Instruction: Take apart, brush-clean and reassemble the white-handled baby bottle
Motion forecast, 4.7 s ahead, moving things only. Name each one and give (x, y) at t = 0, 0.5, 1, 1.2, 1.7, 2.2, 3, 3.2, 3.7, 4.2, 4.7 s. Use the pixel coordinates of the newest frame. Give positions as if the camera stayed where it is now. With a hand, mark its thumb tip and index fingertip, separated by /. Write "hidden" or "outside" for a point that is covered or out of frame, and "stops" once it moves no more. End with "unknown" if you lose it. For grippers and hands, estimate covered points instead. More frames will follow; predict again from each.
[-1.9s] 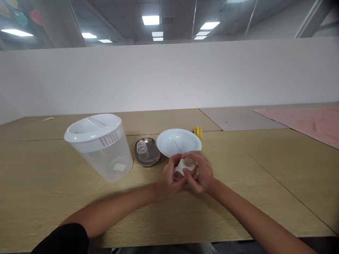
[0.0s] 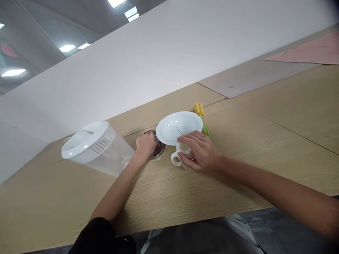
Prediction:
clear baby bottle with white handles: (183, 157) (183, 157) (183, 157) (184, 158) (185, 159) (186, 161) (189, 161) (189, 162) stops
clear dome bottle cap: hidden hidden (148, 137) (150, 135) (166, 127) (179, 137) (186, 144) (185, 140) (182, 140) (183, 141) (184, 145)
left hand: (153, 139)/(153, 138) (151, 142)/(153, 141) (156, 144)/(156, 143) (148, 141)/(153, 139) (172, 143)/(174, 130) (183, 153)/(188, 152) (182, 158)/(188, 158) (180, 154)/(184, 144) (178, 152)/(181, 135) (180, 153)/(184, 136) (182, 155)/(182, 136)
right hand: (180, 153)/(177, 143) (180, 152)/(177, 142) (180, 153)/(176, 143) (180, 153)/(176, 143) (180, 153)/(183, 130) (185, 162)/(190, 130) (190, 155)/(191, 133) (189, 152)/(189, 131) (185, 150)/(187, 133) (186, 151)/(187, 128) (188, 152)/(182, 133)

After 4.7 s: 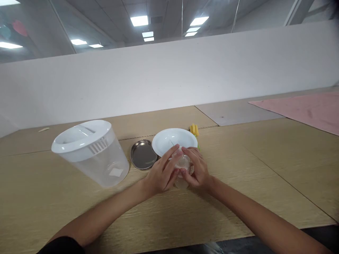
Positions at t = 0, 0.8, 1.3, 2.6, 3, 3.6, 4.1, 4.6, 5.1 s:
clear baby bottle with white handles: (182, 179) (184, 172) (182, 171) (184, 173) stops
clear dome bottle cap: (183, 162) (181, 161) (180, 160) hidden (189, 144) (187, 144) (186, 145) (183, 147) (181, 147)
left hand: (177, 170)/(182, 153) (177, 172)/(183, 157) (177, 174)/(180, 157) (190, 181)/(182, 154) stops

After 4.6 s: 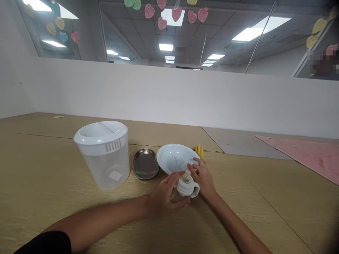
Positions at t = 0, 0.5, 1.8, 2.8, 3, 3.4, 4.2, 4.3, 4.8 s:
clear dome bottle cap: (186, 166) (184, 166) (177, 157) stops
white screw collar ring: (185, 186) (185, 186) (185, 183) (199, 172) (203, 169) (210, 167) (216, 163) (213, 163) (219, 163)
silicone nipple with straw: (187, 177) (187, 178) (187, 178) (201, 174) (205, 171) (213, 168) (218, 165) (215, 165) (220, 166)
left hand: (188, 202)/(185, 173) (189, 203)/(186, 174) (189, 204)/(183, 170) (189, 204)/(184, 171) (189, 204)/(185, 173) (190, 204)/(186, 174) (190, 204)/(189, 178) stops
right hand: (189, 164)/(189, 173) (195, 162)/(190, 166) (193, 186)/(191, 171) (192, 176)/(203, 171) (193, 173)/(205, 168) (198, 169)/(215, 164) (202, 164)/(222, 163) (201, 164)/(218, 162) (204, 163)/(223, 164)

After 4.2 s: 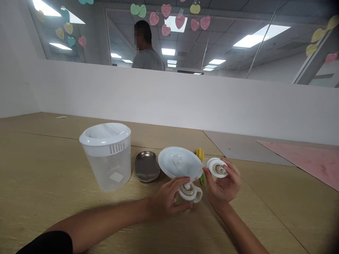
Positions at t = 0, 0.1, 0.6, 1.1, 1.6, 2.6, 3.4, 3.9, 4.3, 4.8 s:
white screw collar ring: (217, 167) (215, 167) (220, 167) (228, 164) (224, 162) (202, 162) (193, 163) (195, 163) (193, 162) (193, 161)
silicone nipple with straw: (220, 169) (217, 169) (222, 170) (232, 165) (227, 161) (201, 163) (193, 161) (193, 163) hidden hidden
right hand: (204, 168)/(224, 167) (202, 168)/(220, 166) (205, 167)/(225, 168) (212, 163)/(236, 164) (210, 161)/(231, 159) (196, 163)/(202, 161) (188, 164)/(192, 157) (193, 164)/(192, 159) (199, 169)/(191, 166) (196, 166)/(194, 169)

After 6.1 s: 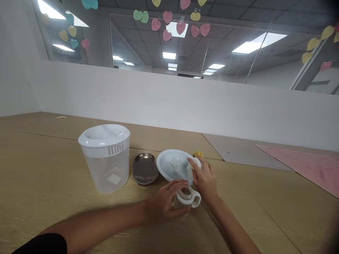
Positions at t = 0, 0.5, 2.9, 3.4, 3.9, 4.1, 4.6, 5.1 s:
white screw collar ring: (196, 164) (195, 164) (190, 173) stops
clear pitcher with white lid: (107, 158) (107, 158) (107, 158) (113, 158) (128, 152) (134, 150) (133, 152) (132, 153)
right hand: (196, 167)/(189, 159) (196, 168)/(186, 162) (186, 174)/(187, 174) stops

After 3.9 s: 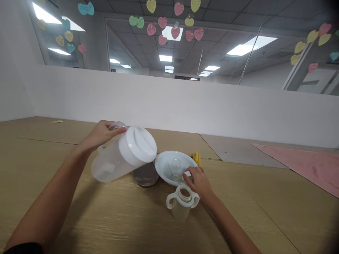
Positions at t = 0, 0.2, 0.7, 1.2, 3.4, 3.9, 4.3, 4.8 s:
clear pitcher with white lid: (125, 155) (131, 153) (130, 155) (130, 156) hidden (119, 155) (113, 155) (113, 155)
right hand: (184, 174)/(187, 176) (184, 173)/(186, 176) (185, 174)/(186, 176) (184, 174)/(185, 175) (184, 174)/(183, 175) (186, 174)/(185, 172) (188, 171)/(186, 171) (199, 168)/(201, 166)

